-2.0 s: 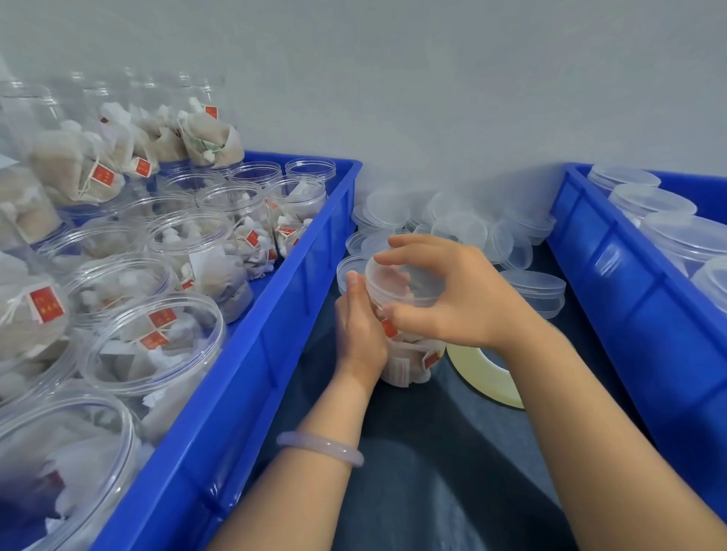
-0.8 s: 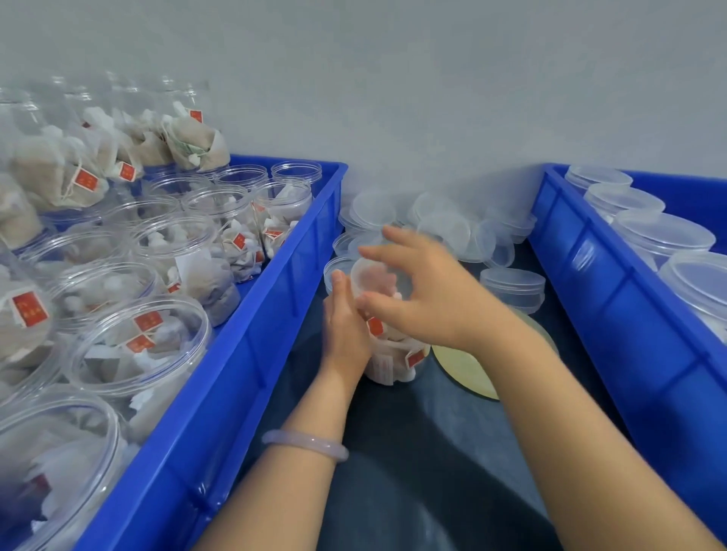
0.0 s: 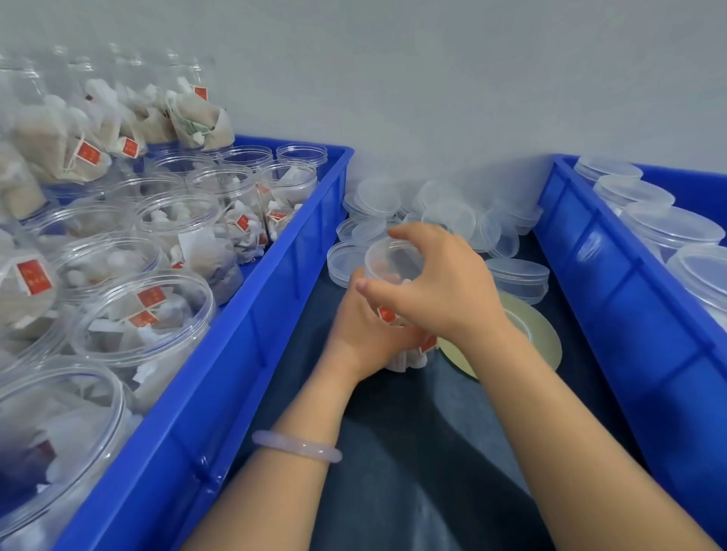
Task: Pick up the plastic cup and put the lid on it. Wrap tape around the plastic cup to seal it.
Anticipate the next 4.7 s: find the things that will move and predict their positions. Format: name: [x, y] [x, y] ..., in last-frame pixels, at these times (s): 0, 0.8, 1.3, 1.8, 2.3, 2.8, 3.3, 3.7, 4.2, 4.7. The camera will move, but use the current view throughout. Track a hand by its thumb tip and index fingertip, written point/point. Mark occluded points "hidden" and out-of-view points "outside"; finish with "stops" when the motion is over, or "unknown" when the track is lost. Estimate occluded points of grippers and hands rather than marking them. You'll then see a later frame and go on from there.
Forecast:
clear plastic cup with tea bags: [403, 322] [397, 278] [397, 278] [397, 278] [397, 278] [397, 278] [396, 277] [398, 286] stops
translucent round plastic lid: [401, 264] [397, 241] [397, 241] [397, 241] [397, 241] [397, 241] [396, 236] [399, 242] stops
yellowish roll of clear tape: [501, 337] [502, 335] [486, 334] [486, 334] [508, 332] [509, 326] [551, 249] [512, 233] [519, 251] [508, 250]
left hand: [429, 327]/[412, 294] [424, 308]/[399, 318] [433, 324]/[437, 304] [417, 313]/[432, 321] [444, 326]/[454, 333] [445, 320]/[445, 322] [437, 278]/[411, 227] [444, 301]/[414, 241] [444, 307]/[397, 239] [443, 285]/[395, 237]
right hand: [358, 275]/[382, 221] [463, 361]/[469, 353] [451, 353]/[470, 352] [446, 352]/[458, 328] [460, 337]/[477, 296] [459, 334]/[447, 325] [464, 257]/[466, 255] [430, 270]/[431, 269] [431, 289]/[438, 291] [426, 267]/[435, 272]

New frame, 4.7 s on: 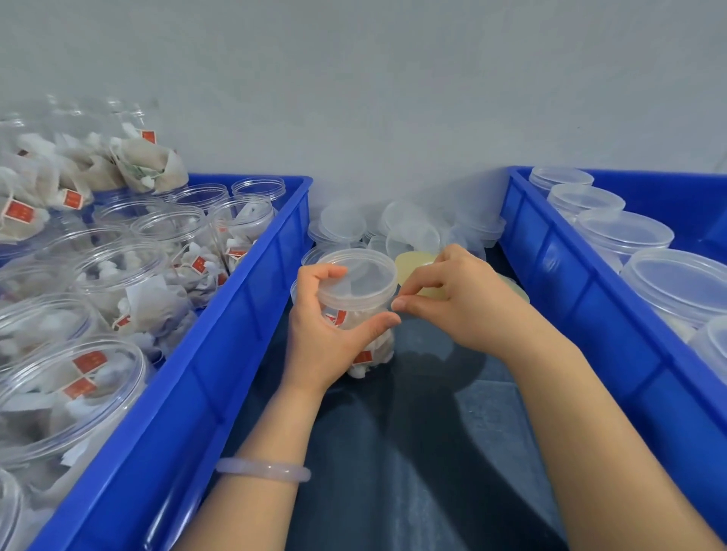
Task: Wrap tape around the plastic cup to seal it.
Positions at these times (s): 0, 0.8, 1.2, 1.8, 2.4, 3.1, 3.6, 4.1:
clear plastic cup with tea bags: [359, 324] [361, 332] [376, 370] [399, 381] [381, 361] [370, 371] [365, 374] [365, 367]
translucent round plastic lid: [356, 277] [357, 284] [375, 298] [391, 305] [383, 287] [371, 298] stops
yellowish roll of clear tape: [454, 281] [438, 289] [468, 307] [528, 343] [504, 356] [496, 364] [476, 352] [483, 363]
left hand: [399, 319]/[347, 271] [388, 317]/[345, 278] [382, 326]/[363, 281] [401, 324]/[390, 278] [394, 271]/[362, 259] [382, 298]/[367, 268] [374, 304]/[366, 271] [400, 295]/[358, 270]
right hand: [383, 300]/[392, 304] [386, 309]/[423, 267] [419, 303]/[427, 285] [432, 310]/[409, 265] [398, 289]/[395, 268] [405, 313]/[391, 273] [387, 312]/[376, 274] [380, 320]/[380, 284]

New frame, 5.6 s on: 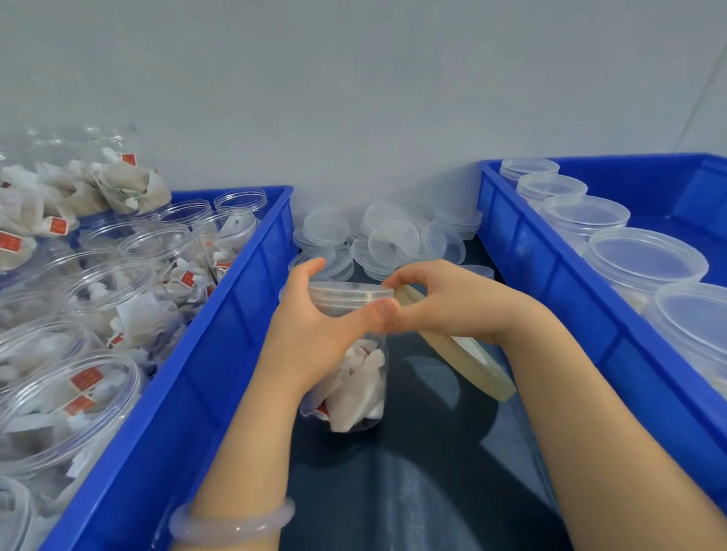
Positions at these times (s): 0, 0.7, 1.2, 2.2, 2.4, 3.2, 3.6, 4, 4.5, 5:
clear plastic cup with tea bags: [345, 366] [340, 365] [340, 369] [336, 371] [334, 370] [336, 368] [338, 368] [341, 384] [341, 383] [338, 370]
translucent round plastic lid: [350, 296] [340, 296] [341, 298] [332, 299] [329, 297] [333, 300] [331, 300] [347, 317] [341, 321] [330, 311]
yellowish roll of clear tape: [454, 344] [454, 344] [450, 348] [441, 343] [435, 342] [435, 345] [430, 342] [450, 359] [432, 348] [420, 344]
left hand: [398, 306]/[330, 247] [360, 304]/[334, 261] [367, 331]/[339, 265] [334, 313]/[328, 280] [336, 302]/[321, 282] [344, 316]/[327, 270] [344, 319]/[330, 269] [365, 359]/[380, 291] [393, 360]/[378, 288] [382, 347]/[379, 298]
right hand: [358, 322]/[371, 286] [366, 316]/[368, 298] [359, 327]/[356, 305] [355, 314]/[355, 294] [348, 314]/[348, 298] [356, 331]/[349, 288] [350, 325]/[354, 289] [386, 382]/[352, 293] [372, 369]/[349, 292] [365, 352]/[370, 299]

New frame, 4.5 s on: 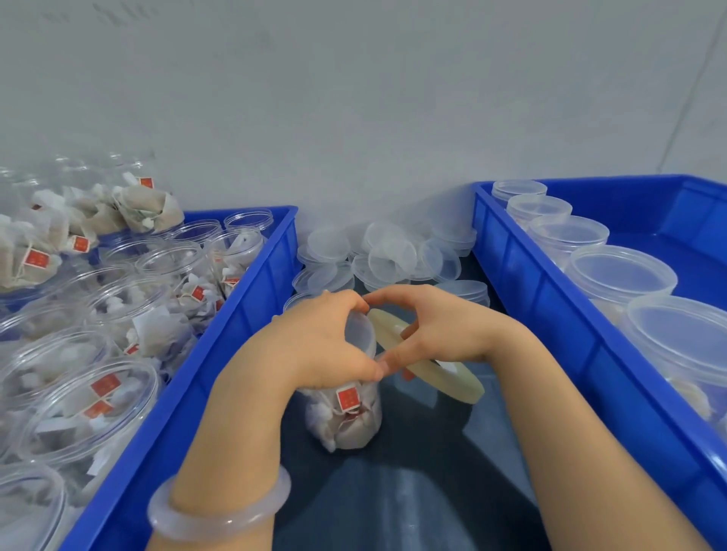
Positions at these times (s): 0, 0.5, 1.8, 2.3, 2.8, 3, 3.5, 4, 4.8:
clear plastic cup with tea bags: [342, 392] [339, 379] [343, 377] [345, 376] [349, 369] [349, 368] [351, 368] [346, 356] [341, 356]
translucent round plastic lid: [342, 332] [331, 322] [336, 326] [338, 323] hidden hidden hidden [330, 311] [322, 313]
yellowish roll of clear tape: [426, 357] [414, 353] [434, 365] [429, 346] [460, 346] [451, 366] [470, 363] [451, 356] [447, 368]
left hand: [389, 367]/[377, 301] [379, 355]/[376, 310] [390, 364]/[399, 316] [384, 329]/[384, 293] [378, 319]/[378, 296] [384, 330]/[387, 308] [364, 323]/[374, 309] [383, 251]/[373, 243] [283, 311]/[317, 297]
right hand: [370, 375]/[349, 305] [363, 360]/[368, 311] [389, 354]/[388, 364] [383, 333]/[378, 337] [393, 339]/[391, 340] [393, 341]/[390, 345] [399, 366]/[378, 363] [384, 367]/[381, 376] [372, 343]/[357, 331]

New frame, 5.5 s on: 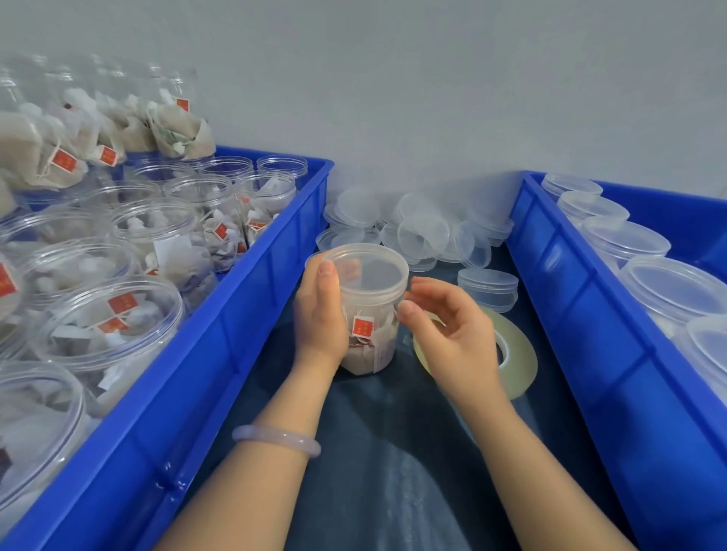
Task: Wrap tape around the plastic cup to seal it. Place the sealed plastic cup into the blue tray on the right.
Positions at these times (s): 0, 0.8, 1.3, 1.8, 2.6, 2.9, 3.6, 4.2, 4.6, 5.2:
clear plastic cup with tea bags: [363, 320] [366, 322] [366, 322] [366, 323] [368, 326] [365, 325] [415, 282] outside [679, 238] [633, 214]
translucent round plastic lid: [365, 270] [367, 273] [367, 272] [367, 272] [368, 276] [365, 274] [425, 216] outside [696, 197] [637, 189]
left hand: [322, 261]/[351, 253] [324, 263]/[350, 255] [325, 260]/[351, 256] [326, 261]/[349, 254] [328, 261]/[358, 257] [338, 268]/[357, 263] [386, 193]/[408, 182] [717, 101]/[713, 79] [650, 202]/[662, 189] [627, 205]/[604, 212]
right hand: [404, 303]/[407, 293] [406, 311]/[407, 300] [402, 310]/[401, 312] [401, 298]/[413, 299] [417, 270]/[412, 251] [404, 244]/[379, 251] [456, 212]/[429, 184] outside [702, 213]/[708, 222] [629, 226]/[629, 208]

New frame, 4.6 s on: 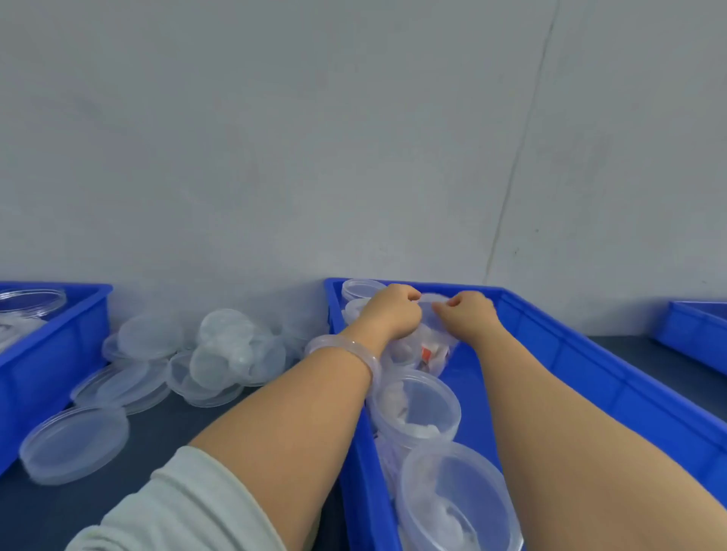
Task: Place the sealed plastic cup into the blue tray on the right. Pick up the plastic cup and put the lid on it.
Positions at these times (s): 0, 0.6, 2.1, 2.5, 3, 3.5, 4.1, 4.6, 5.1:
clear plastic cup with tea bags: [432, 339] [403, 316] [381, 315] stops
translucent round plastic lid: [432, 303] [401, 295] [388, 299] stops
clear plastic cup with tea bags: [14, 336] [14, 336] [36, 354] [127, 222] [179, 440] [168, 449] [174, 454] [174, 467] [188, 456]
translucent round plastic lid: [75, 439] [75, 439] [75, 439] [75, 439] [67, 432] [53, 336] [133, 409] [127, 417] [132, 416]
left hand: [405, 309]/[418, 294] [396, 310]/[387, 314] outside [24, 199]/[45, 201] [64, 479]/[79, 474] outside [151, 363]/[144, 339] [159, 439]/[173, 380] [151, 497]/[116, 427]
right hand: [448, 311]/[450, 321] [410, 324]/[411, 305] outside outside/[48, 237] [29, 542]/[131, 428] [17, 548]/[118, 428] [19, 548]/[128, 429] outside/[124, 446] outside/[117, 352]

